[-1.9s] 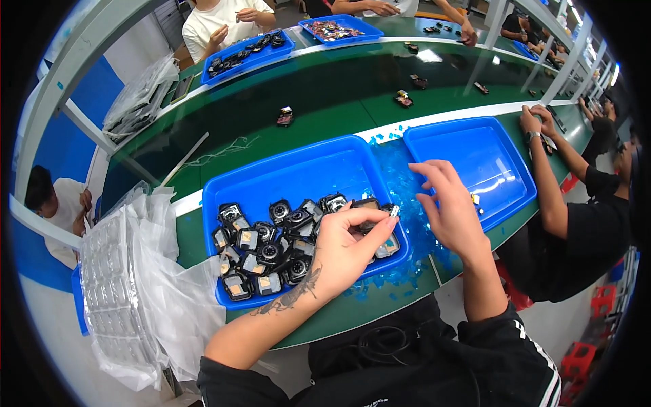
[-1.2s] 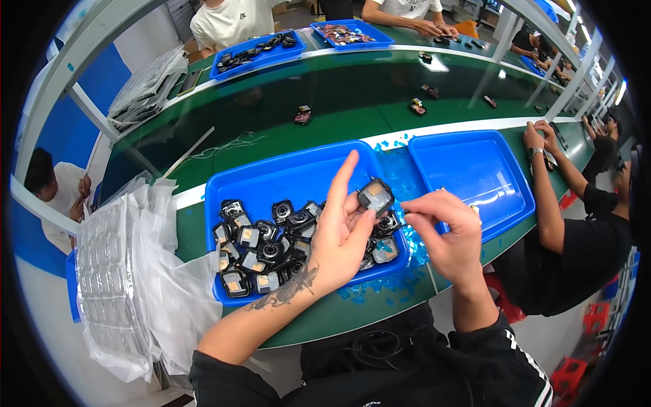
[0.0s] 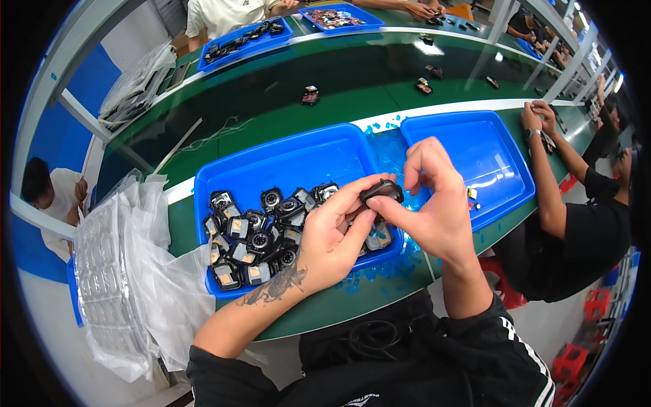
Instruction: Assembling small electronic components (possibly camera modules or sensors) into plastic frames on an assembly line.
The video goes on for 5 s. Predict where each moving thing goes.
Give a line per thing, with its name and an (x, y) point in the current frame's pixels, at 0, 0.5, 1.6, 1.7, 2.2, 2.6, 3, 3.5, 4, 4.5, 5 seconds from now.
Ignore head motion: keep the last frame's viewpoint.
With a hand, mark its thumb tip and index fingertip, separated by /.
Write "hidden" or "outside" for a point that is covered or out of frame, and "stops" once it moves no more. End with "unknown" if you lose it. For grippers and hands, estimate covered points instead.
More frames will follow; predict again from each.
black plastic camera casing: (381, 192) (362, 170) (368, 199) (367, 196) (366, 197) (372, 190) (347, 136) (333, 101) (364, 96) stops
red circuit board with battery: (378, 220) (377, 203) (389, 199) (386, 198) (378, 196) (379, 188) (352, 131) (332, 97) (364, 93) stops
black plastic camera casing: hidden hidden hidden hidden hidden hidden hidden (240, 197) (272, 202) (349, 223) (349, 211)
left hand: (374, 217)/(378, 173) (364, 200)/(380, 176) (381, 218)/(384, 211) (381, 217)/(383, 208) (377, 215)/(382, 176) (376, 207)/(367, 154) (377, 212)/(344, 166) (440, 317)/(460, 294) (426, 297)/(446, 282) (368, 214)/(387, 221) (380, 217)/(377, 184)
right hand: (383, 195)/(409, 184) (394, 210)/(395, 199) (399, 205)/(399, 198) (397, 208)/(399, 196) (392, 201)/(405, 183) (386, 200)/(405, 173) (362, 140)/(363, 112) (344, 93)/(348, 76) (283, 211)/(275, 193) (394, 244)/(393, 229) (482, 199)/(487, 198)

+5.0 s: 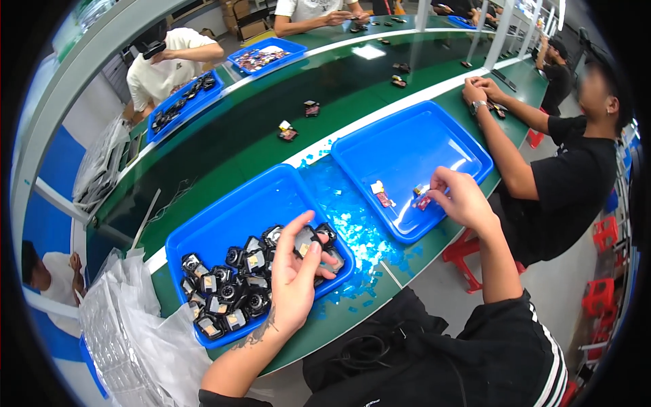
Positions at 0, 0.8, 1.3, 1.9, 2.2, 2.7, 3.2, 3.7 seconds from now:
black plastic camera casing: (306, 242) (326, 242) (327, 241) (309, 235) (330, 254) (312, 215) (323, 217) (328, 218)
red circuit board with battery: (422, 199) (361, 273) (362, 264) (349, 235) (333, 261) (325, 258) (320, 246) (324, 250)
left hand: (319, 247)/(312, 216) (347, 272)/(345, 261) (347, 265)/(347, 254) (310, 245)/(291, 227) (320, 263)/(312, 223) (301, 239)/(294, 207) (309, 244)/(309, 213) (311, 247)/(311, 215)
right hand: (431, 194)/(437, 192) (354, 254)/(350, 250) (356, 213)/(355, 208) (357, 232)/(351, 222) (339, 266)/(331, 259) (326, 240)/(314, 235) (321, 241)/(314, 227) (321, 240)/(322, 233)

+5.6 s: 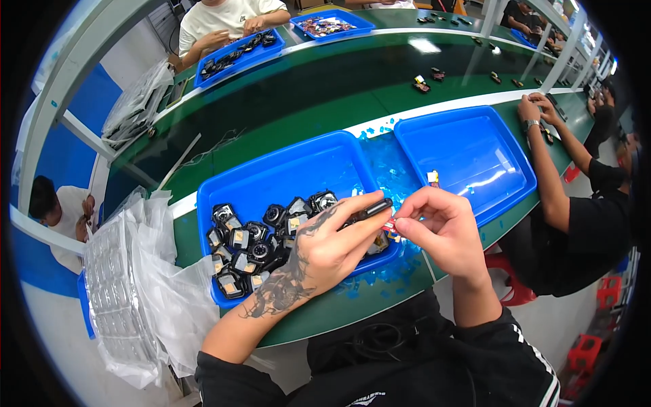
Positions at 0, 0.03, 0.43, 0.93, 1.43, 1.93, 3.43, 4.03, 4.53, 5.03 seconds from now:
black plastic camera casing: (373, 210) (374, 211) (374, 213) (378, 206) (373, 206) (332, 101) (378, 99) stops
red circuit board with battery: (390, 227) (390, 226) (379, 222) (377, 216) (367, 212) (326, 102) (375, 98) stops
black plastic camera casing: hidden hidden hidden hidden hidden hidden (377, 249) (360, 231) (369, 223) (353, 219)
red circuit board with battery: (433, 180) (433, 180) (433, 180) (433, 180) (433, 180) (433, 180) (433, 180) (433, 178) (393, 250) (384, 239)
left hand: (374, 224)/(388, 208) (375, 226)/(388, 210) (381, 229)/(384, 219) (376, 224)/(384, 190) (374, 220)/(373, 192) (406, 271)/(415, 250) (367, 229)/(393, 232) (374, 226)/(369, 212) (401, 253)/(399, 235) (384, 230)/(384, 220)
right hand: (400, 224)/(399, 217) (401, 224)/(400, 217) (402, 223)/(401, 211) (392, 221)/(400, 194) (380, 219)/(384, 188) (331, 114)/(339, 95) (431, 190)/(427, 176) (448, 170)/(445, 167) (411, 237)/(410, 230) (388, 212)/(396, 207)

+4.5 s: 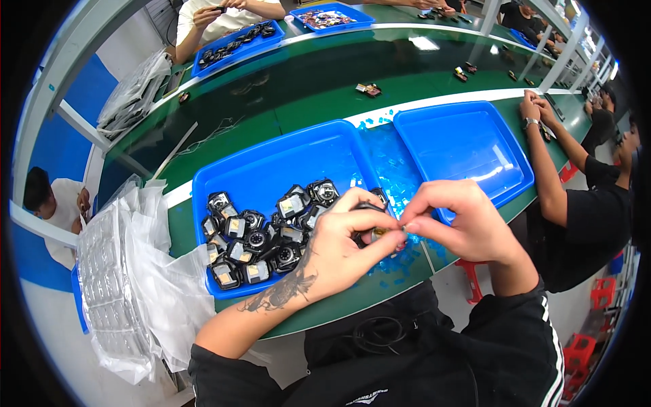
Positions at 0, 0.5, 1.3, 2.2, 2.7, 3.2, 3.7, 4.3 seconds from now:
black plastic camera casing: (368, 212) (351, 208) (345, 189) (367, 182) (368, 185) (369, 182) (369, 197) (386, 231)
red circuit board with battery: (393, 239) (385, 228) (390, 198) (374, 221) (374, 219) (379, 210) (387, 217) (401, 218)
left hand: (400, 243)/(399, 225) (383, 219)/(383, 210) (349, 186)/(351, 160) (362, 201)/(366, 169) (364, 207)/(365, 173) (359, 198)/(356, 160) (372, 219)/(385, 197) (366, 237)/(376, 229)
right hand: (411, 226)/(410, 219) (388, 201)/(396, 196) (408, 190)/(409, 181) (376, 197)/(375, 186) (372, 197)/(376, 191) (387, 183)/(397, 173) (398, 214)/(395, 205) (401, 222)/(391, 214)

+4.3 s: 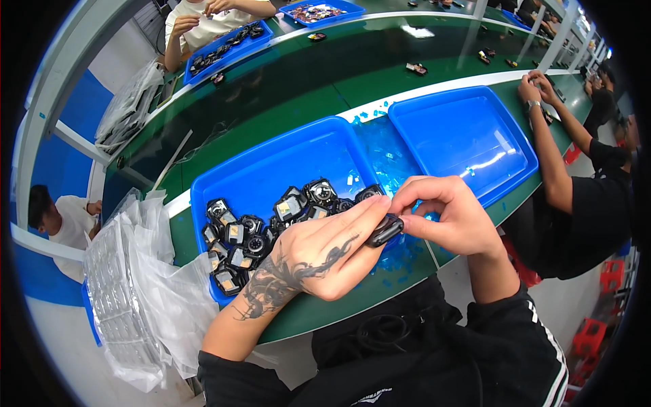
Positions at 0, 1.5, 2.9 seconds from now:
black plastic camera casing: (384, 231) (375, 213) (349, 89)
red circuit board with battery: (400, 216) (393, 225) (347, 95)
left hand: (364, 238)/(374, 229) (384, 230)/(385, 226) unknown
right hand: (400, 220)/(388, 212) (409, 218)/(409, 216) (349, 93)/(355, 79)

